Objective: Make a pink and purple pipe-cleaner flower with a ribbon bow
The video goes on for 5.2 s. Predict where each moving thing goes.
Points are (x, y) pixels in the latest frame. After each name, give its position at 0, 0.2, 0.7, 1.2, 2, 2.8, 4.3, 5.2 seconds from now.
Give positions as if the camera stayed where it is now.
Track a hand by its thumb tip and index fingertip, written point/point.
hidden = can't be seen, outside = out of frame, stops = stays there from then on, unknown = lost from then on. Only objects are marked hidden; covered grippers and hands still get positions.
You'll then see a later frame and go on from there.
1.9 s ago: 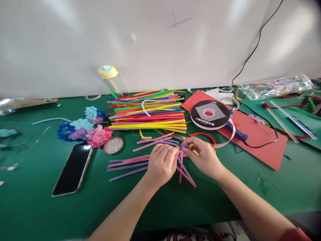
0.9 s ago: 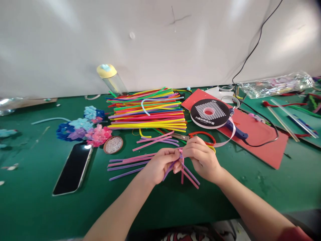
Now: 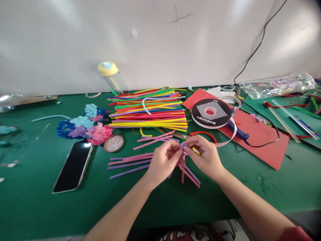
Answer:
purple pipe-cleaner petal forming the flower: (181, 153) (180, 154) (181, 150) (180, 151) (180, 152) (183, 149) (186, 148) (196, 144)
left hand: (186, 150)/(182, 150) (184, 149)/(182, 152) (181, 149)/(180, 155) (180, 150)/(179, 155) (179, 150)/(179, 155) (184, 149)/(182, 151) (180, 150)/(182, 153) (179, 159)/(183, 163)
right hand: (185, 148)/(186, 145) (185, 148)/(185, 146) (185, 149)/(184, 149) (185, 150)/(184, 152) (184, 152)/(181, 156) (185, 146)/(183, 146) (190, 142)/(192, 149) (193, 137)/(197, 141)

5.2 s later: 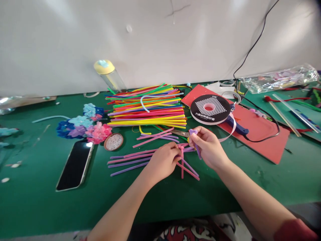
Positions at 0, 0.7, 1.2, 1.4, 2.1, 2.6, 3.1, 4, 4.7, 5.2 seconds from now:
purple pipe-cleaner petal forming the flower: (195, 141) (183, 155) (176, 150) (176, 149) (174, 143) (178, 146) (180, 145) (179, 147) stops
pink pipe-cleaner petal: (183, 162) (183, 162) (183, 162) (185, 158) (187, 138) (187, 145) (186, 146) (182, 144) stops
left hand: (178, 156)/(182, 159) (180, 149)/(182, 150) (178, 144)/(173, 136) (178, 143)/(172, 135) (182, 148)/(176, 143) (182, 150)/(180, 151) (181, 148)/(182, 150) (178, 147)/(181, 149) (183, 150)/(185, 148) (183, 151)/(184, 150)
right hand: (191, 133)/(195, 137) (181, 152)/(180, 151) (181, 153)/(179, 151) (185, 146)/(182, 142) (189, 139)/(189, 140) (183, 146)/(187, 148) (182, 147)/(187, 151) (185, 145)/(182, 151) (184, 145)/(185, 150) (184, 146)/(186, 150)

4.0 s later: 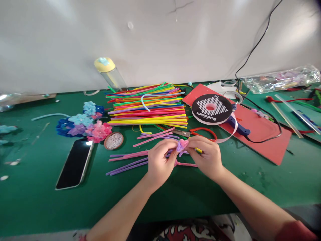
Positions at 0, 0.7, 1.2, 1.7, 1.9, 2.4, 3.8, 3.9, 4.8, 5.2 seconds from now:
purple pipe-cleaner petal forming the flower: (180, 147) (180, 147) (180, 148) (171, 140) (169, 138) (169, 138) (179, 142) (181, 142) (172, 136) (174, 137)
pink pipe-cleaner petal: (185, 144) (184, 144) (185, 145) (176, 138) (173, 136) (174, 136) (184, 140) (184, 140) hidden hidden
pink pipe-cleaner petal: (187, 164) (187, 164) (187, 164) (187, 164) (187, 164) (187, 164) (187, 164) (187, 164) (181, 162) (178, 161)
left hand: (179, 147)/(182, 149) (185, 150)/(186, 148) (184, 151)/(185, 151) (174, 143)/(177, 141) (172, 142)/(176, 136) (173, 142)/(175, 140) (180, 147)/(183, 146) (179, 147)/(184, 146) (174, 139)/(174, 140) (178, 139)/(176, 136)
right hand: (186, 145)/(184, 151) (186, 145)/(187, 150) (185, 146)/(188, 150) (188, 154)/(188, 155) (188, 152)/(189, 156) (186, 150)/(185, 151) (186, 149)/(182, 150) (186, 149)/(183, 149) (178, 164)/(175, 167) (185, 156)/(176, 159)

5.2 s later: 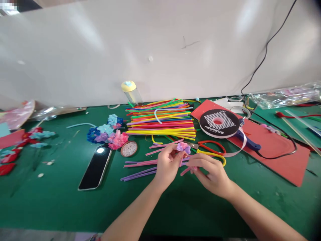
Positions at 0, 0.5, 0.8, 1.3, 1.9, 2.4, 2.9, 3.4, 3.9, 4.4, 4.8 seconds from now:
purple pipe-cleaner petal forming the flower: (183, 147) (187, 151) (189, 153) (189, 154) (192, 155) (191, 155) (193, 155) (193, 159) (197, 168) stops
pink pipe-cleaner petal: (188, 170) (191, 165) (192, 163) (193, 161) (194, 160) (192, 160) (192, 159) hidden hidden hidden hidden
left hand: (187, 150)/(185, 147) (192, 156)/(190, 157) (195, 158)/(192, 159) (194, 156)/(191, 157) (195, 158)/(196, 159) (193, 156)/(192, 161) (193, 160)/(199, 163) (188, 157)/(190, 168) (193, 163)/(197, 172) (189, 163)/(194, 168) (191, 162)/(187, 154)
right hand: (194, 166)/(185, 167) (197, 163)/(191, 168) (196, 162)/(189, 164) (196, 160)/(195, 165) (197, 159)/(194, 163) (200, 159)/(194, 161) (197, 160)/(193, 161) (199, 157)/(193, 148) (195, 162)/(196, 166) (195, 156)/(196, 160) (196, 159)/(193, 165)

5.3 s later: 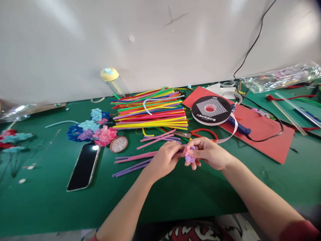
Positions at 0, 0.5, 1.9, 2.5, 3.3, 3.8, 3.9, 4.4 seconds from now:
purple pipe-cleaner petal forming the flower: (190, 155) (187, 155) (191, 158) (196, 163) (201, 172) (198, 167) (196, 164) (182, 146)
black-and-white ribbon spool: (211, 110) (211, 110) (211, 110) (211, 110) (211, 110) (211, 110) (211, 110) (206, 122)
pale pink ribbon: (232, 135) (232, 135) (232, 135) (232, 135) (232, 131) (227, 134) (222, 138) (260, 84)
left hand: (183, 152)/(186, 155) (180, 152)/(181, 161) (182, 160)/(188, 162) (184, 160)/(188, 164) (191, 169)/(193, 172) (189, 166)/(191, 170) (187, 164)/(190, 169) (178, 147)/(179, 159)
right hand: (186, 152)/(187, 155) (187, 155)/(181, 155) (189, 157)/(187, 155) (186, 138)/(186, 140) (237, 119)/(233, 118) (221, 140)/(222, 146) (226, 137)/(225, 144) (268, 75)/(259, 75)

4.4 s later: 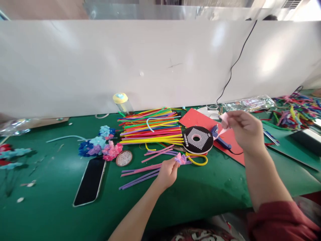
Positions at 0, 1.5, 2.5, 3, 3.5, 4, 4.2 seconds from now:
purple pipe-cleaner petal forming the flower: (181, 159) (166, 149) (170, 130) (171, 132) (168, 132) (172, 135) (172, 136)
black-and-white ribbon spool: (198, 140) hidden (191, 135) stops
pale pink ribbon: (223, 126) hidden (162, 136) (164, 135) (156, 136) (164, 151) (160, 152)
left hand: (178, 160)/(178, 170) (168, 151)/(170, 160) (168, 140)/(170, 145) (167, 139)/(167, 153) (162, 136)/(164, 153) (164, 137)/(163, 153) (166, 137)/(161, 155)

